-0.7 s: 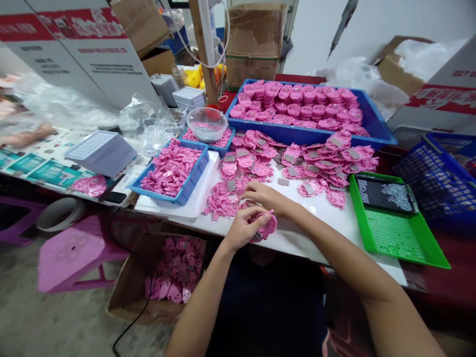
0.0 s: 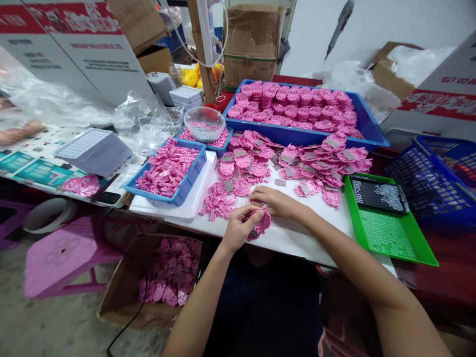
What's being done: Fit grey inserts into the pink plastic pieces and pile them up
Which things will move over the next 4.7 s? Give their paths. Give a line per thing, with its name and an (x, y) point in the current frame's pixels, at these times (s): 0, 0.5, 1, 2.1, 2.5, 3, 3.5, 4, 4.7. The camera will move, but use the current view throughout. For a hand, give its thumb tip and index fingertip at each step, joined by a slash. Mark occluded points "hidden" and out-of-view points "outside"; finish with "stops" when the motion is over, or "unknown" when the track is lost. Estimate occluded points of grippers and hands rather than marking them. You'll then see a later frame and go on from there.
pink plastic shell with grey insert: (259, 221) (256, 214) (255, 213) (254, 211) (258, 214) (263, 203) (267, 206) (268, 206) (272, 207)
left hand: (263, 211)/(264, 213) (259, 203)/(256, 201) (260, 204)/(252, 194) (251, 201)/(251, 195) (252, 200)/(255, 200) (260, 208)/(262, 198) (261, 209)/(265, 202) (261, 206)/(263, 203) (266, 208)/(265, 198)
right hand: (254, 206)/(250, 205) (274, 200)/(270, 198) (275, 199)/(271, 199) (272, 197)/(268, 191) (262, 206)/(254, 197) (267, 205)/(263, 196) (270, 209)/(264, 203) (269, 206)/(264, 203) (280, 199)/(274, 199)

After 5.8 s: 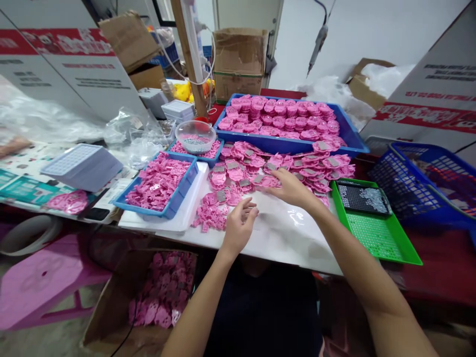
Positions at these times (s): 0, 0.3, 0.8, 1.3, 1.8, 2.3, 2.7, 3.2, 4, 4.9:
pink plastic shell with grey insert: (268, 181) (251, 212) (252, 220) (254, 222) (248, 210) (253, 221) (255, 223) (253, 225) (256, 222) (252, 220)
left hand: (255, 207)/(252, 198) (249, 206)/(243, 193) (255, 211)/(251, 199) (255, 210)/(247, 203) (255, 213)/(245, 205) (256, 211)/(255, 212) (259, 213)/(257, 213) (260, 215)/(258, 215) (261, 217)/(262, 210) (249, 207)/(252, 207)
right hand: (264, 188)/(264, 177) (260, 219)/(260, 206) (258, 189)/(257, 193) (256, 197)/(254, 196) (260, 196)/(260, 196) (256, 203)/(254, 205) (255, 207)/(257, 210) (257, 206)/(256, 212) (230, 203)/(229, 205) (256, 210)/(251, 204)

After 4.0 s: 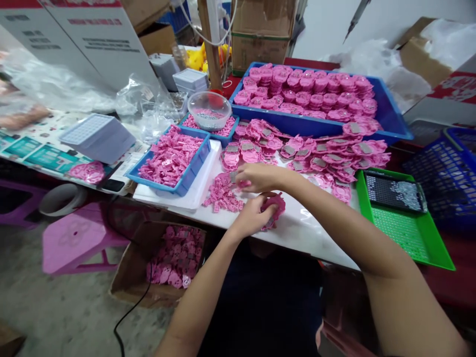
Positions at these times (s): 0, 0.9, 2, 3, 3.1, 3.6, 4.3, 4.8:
pink plastic shell with grey insert: hidden hidden hidden hidden hidden hidden (263, 184) (275, 193)
left hand: (278, 204)/(279, 197) (266, 192)/(269, 194) (269, 202)/(272, 197) (266, 196)/(265, 195) (267, 195)/(265, 193) (286, 213)/(277, 222) (281, 204)/(270, 218) (272, 192)/(266, 183)
right hand: (245, 187)/(243, 189) (274, 196)/(269, 190) (276, 201)/(270, 200) (275, 201)/(271, 196) (278, 196)/(273, 188) (311, 136)/(311, 130) (261, 190)/(268, 186) (282, 204)/(282, 199)

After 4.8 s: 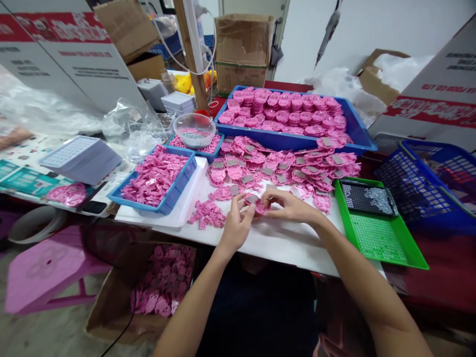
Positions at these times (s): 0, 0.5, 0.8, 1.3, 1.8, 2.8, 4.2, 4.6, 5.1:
pink plastic shell with grey insert: (256, 204) (259, 233) (255, 225) (256, 227) (252, 217) (254, 222) (256, 240) (257, 243) (256, 237)
left hand: (253, 204)/(248, 195) (264, 227)/(266, 218) (261, 216)/(261, 209) (261, 217)/(258, 209) (253, 210)/(242, 203) (260, 215)/(260, 209) (265, 243)/(266, 233) (266, 249)/(267, 235) (268, 238)/(264, 230)
right hand: (262, 215)/(263, 210) (262, 193)/(258, 192) (263, 195)/(262, 197) (262, 210)/(259, 212) (261, 204)/(259, 205) (262, 204)/(261, 207) (236, 222)/(233, 221) (233, 222)/(231, 222) (261, 186)/(258, 186)

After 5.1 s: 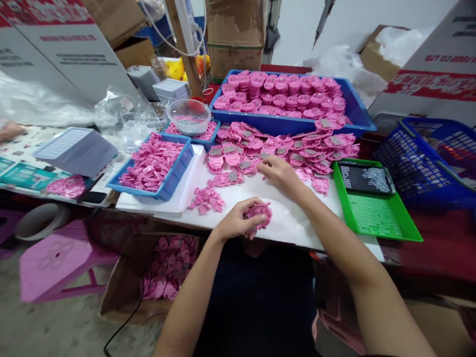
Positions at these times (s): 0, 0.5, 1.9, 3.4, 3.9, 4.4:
pink plastic shell with grey insert: (257, 217) (250, 198) stops
left hand: (268, 216)/(265, 211) (254, 192)/(248, 184) (247, 188)/(244, 183) unknown
right hand: (261, 170)/(258, 170) (265, 182)/(262, 178) (258, 184)/(247, 182) (252, 189)/(248, 182) (260, 176)/(260, 179) (252, 183)/(249, 179)

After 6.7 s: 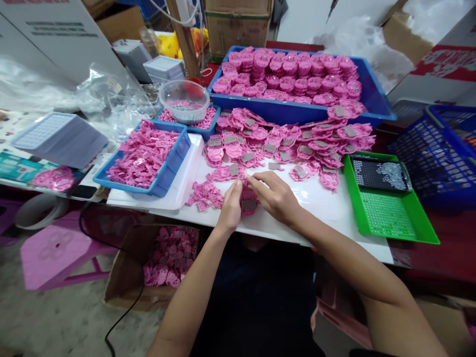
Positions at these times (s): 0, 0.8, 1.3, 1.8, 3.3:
pink plastic shell with grey insert: (248, 197) (251, 186) (253, 187) stops
left hand: (238, 182)/(246, 176) (245, 186)/(247, 179) (247, 189)/(250, 181) (249, 190)/(251, 181) (255, 192)/(247, 173)
right hand: (255, 188)/(243, 180) (256, 187)/(252, 180) (256, 188)/(249, 185) (257, 189)/(249, 184) (265, 190)/(259, 189)

